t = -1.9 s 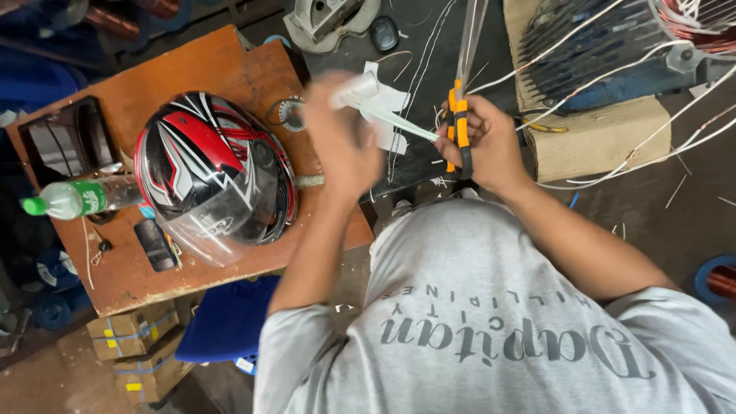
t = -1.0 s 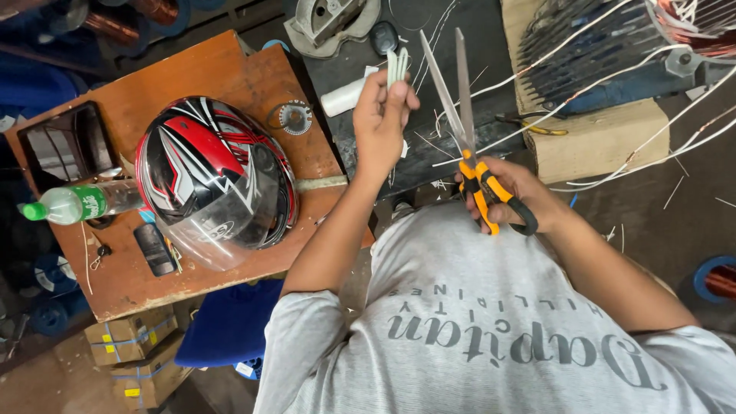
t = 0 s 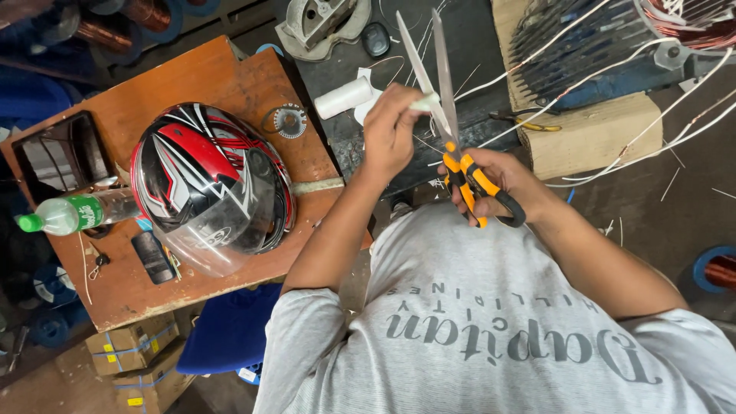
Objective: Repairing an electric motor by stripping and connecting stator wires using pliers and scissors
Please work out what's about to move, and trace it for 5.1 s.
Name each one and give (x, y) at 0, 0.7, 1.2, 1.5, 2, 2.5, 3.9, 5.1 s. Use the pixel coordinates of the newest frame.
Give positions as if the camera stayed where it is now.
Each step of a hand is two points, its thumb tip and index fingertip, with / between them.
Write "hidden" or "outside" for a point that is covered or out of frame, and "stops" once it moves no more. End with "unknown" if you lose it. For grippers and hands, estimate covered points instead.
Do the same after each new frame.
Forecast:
orange and black scissors: (451, 147) (453, 149) (454, 164) (456, 161) (456, 149) (448, 143) (385, 153) (385, 153)
bunch of white insulation sleeves: (421, 103) (421, 101) (398, 70) (404, 71) (434, 105) (393, 91) (419, 122) (409, 108)
left hand: (419, 106)/(430, 100) (421, 105)/(434, 99) (398, 79)/(409, 70) (406, 83)/(415, 74) (434, 112)/(443, 109) (388, 105)/(397, 100) (421, 137)/(425, 124) (405, 172)/(409, 168)
right hand: (473, 216)/(447, 175) (448, 208)/(445, 174) (470, 223)/(454, 186) (472, 221)/(455, 189) (466, 211)/(456, 183) (447, 196)/(448, 157) (431, 120)/(433, 118) (450, 125)/(458, 105)

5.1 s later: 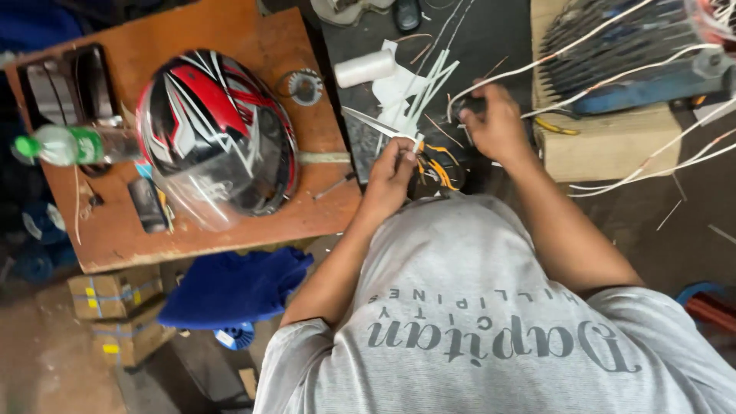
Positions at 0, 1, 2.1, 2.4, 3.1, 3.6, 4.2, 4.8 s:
white insulation sleeve: (415, 146) (385, 149) (384, 147) (392, 148) (416, 139) (445, 130) (418, 157) (405, 173)
white stator lead wire: (546, 59) (580, 79) (572, 87) (569, 75) (560, 71) (563, 74) (546, 50) (552, 57)
left hand: (410, 154)/(415, 150) (390, 145)/(399, 149) (394, 145)/(396, 138) (404, 153)/(400, 142) (424, 146)/(417, 143) (450, 137)/(444, 138) (419, 166)/(418, 171) (455, 161)/(447, 164)
right hand: (462, 113)/(473, 94) (410, 128)/(407, 118) (402, 139)/(404, 134) (418, 150)/(414, 133) (443, 129)/(438, 125) (455, 123)/(450, 122) (495, 89)/(470, 103) (500, 95)/(502, 119)

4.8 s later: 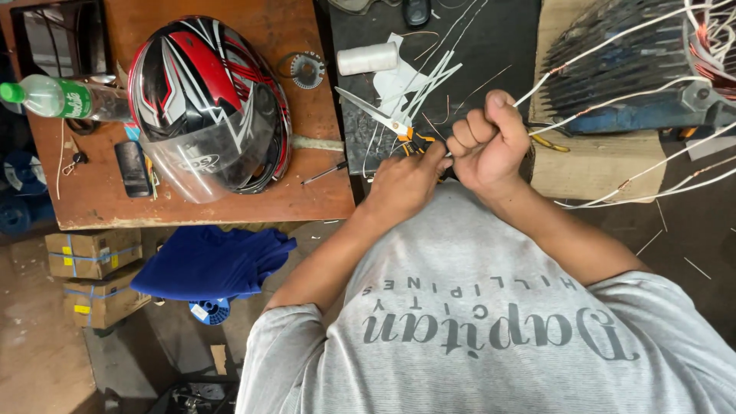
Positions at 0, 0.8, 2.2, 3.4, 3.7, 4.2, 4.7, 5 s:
white insulation sleeve: (396, 167) (377, 186) (370, 176) (409, 164) (331, 163) (407, 8) (384, 16) (384, 16)
white stator lead wire: (554, 69) (546, 68) (550, 71) (545, 92) (548, 77) (547, 86) (544, 90) (540, 88)
left hand: (447, 161)/(438, 163) (394, 190)/(399, 179) (380, 181)/(378, 171) (410, 172)/(412, 170) (324, 176)/(329, 177) (378, 19)/outside (421, 92)/(416, 87) (417, 88)/(417, 92)
right hand: (498, 100)/(498, 124) (467, 120)/(456, 115) (453, 141)/(443, 134) (469, 132)/(454, 133) (476, 118)/(466, 122) (472, 138)/(465, 139) (471, 145)/(466, 142) (453, 154)/(454, 149)

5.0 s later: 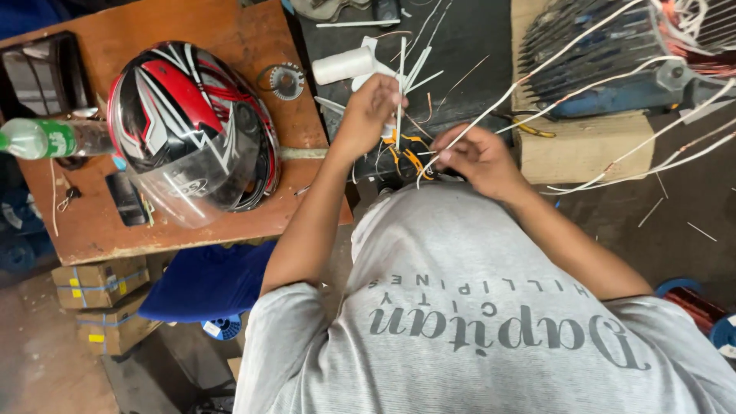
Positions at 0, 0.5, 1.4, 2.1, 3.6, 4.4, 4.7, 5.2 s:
white insulation sleeve: (400, 92) (368, 158) (369, 165) (368, 161) (349, 166) (383, 144) (432, 118) (444, 109)
white stator lead wire: (521, 80) (495, 29) (502, 35) (502, 32) (515, 53) (517, 65) stops
left hand: (399, 92)/(399, 95) (377, 157)/(383, 156) (374, 166)/(377, 160) (371, 162)/(376, 160) (388, 149)/(383, 153) (418, 134)/(409, 137) (432, 124)/(426, 124) (440, 119)/(434, 119)
right hand: (442, 154)/(442, 149) (410, 143)/(408, 131) (389, 133)/(392, 125) (387, 128)/(392, 120) (418, 125)/(414, 125) (445, 104)/(439, 102) (444, 107)/(440, 105) (465, 93)/(459, 92)

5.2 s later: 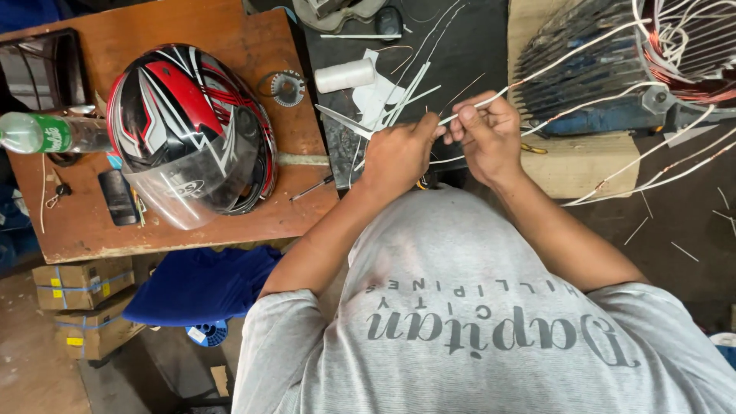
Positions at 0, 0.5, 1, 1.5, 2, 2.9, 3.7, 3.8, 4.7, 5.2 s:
white insulation sleeve: (443, 122) (456, 115) (463, 113) (415, 145) (423, 165) (425, 173) (425, 172) (426, 170) (450, 126) (450, 126)
white stator lead wire: (515, 84) (518, 86) (512, 88) (509, 86) (511, 98) (509, 100) (511, 100) (512, 101) (513, 85) (513, 85)
left hand: (439, 131)/(433, 132) (447, 126)/(441, 127) (453, 127)/(450, 122) (376, 176)/(384, 176) (389, 196)/(395, 196) (396, 207)/(399, 213) (392, 207)/(396, 211) (391, 203)/(394, 207) (393, 109)/(393, 103) (362, 142)/(378, 120)
right hand: (463, 108)/(458, 107) (485, 99)/(472, 102) (476, 102)/(474, 104) (443, 133)/(435, 122) (437, 148)/(431, 149) (406, 190)/(402, 187) (413, 181)/(410, 181) (411, 181)/(407, 177) (467, 162)/(465, 148) (462, 193)/(457, 187)

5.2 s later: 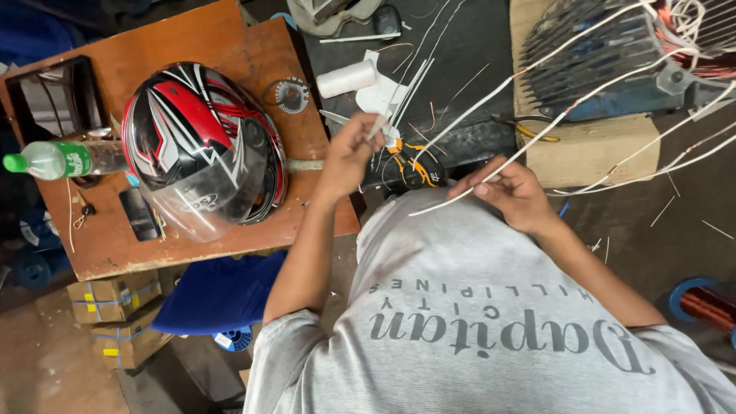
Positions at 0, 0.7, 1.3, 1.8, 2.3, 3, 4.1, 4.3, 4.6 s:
white insulation sleeve: (377, 127) (386, 178) (366, 186) (321, 191) (334, 192) (376, 176) (421, 164) (429, 163) (435, 159)
white stator lead wire: (573, 106) (570, 85) (566, 92) (569, 94) (557, 108) (554, 114) stops
left hand: (370, 144)/(384, 120) (389, 179)/(401, 174) (397, 185)/(400, 180) (399, 182)/(399, 176) (412, 185)/(411, 182) (428, 177)/(416, 174) (472, 157)/(464, 163) (481, 157)/(471, 160) (490, 156)/(483, 155)
right hand: (475, 187)/(470, 182) (475, 160)/(479, 151) (468, 154)/(472, 147) (467, 154)/(470, 145) (462, 159)/(462, 154) (463, 163)/(458, 155) (498, 145)/(491, 143) (516, 140)/(506, 137) (514, 140)/(505, 138)

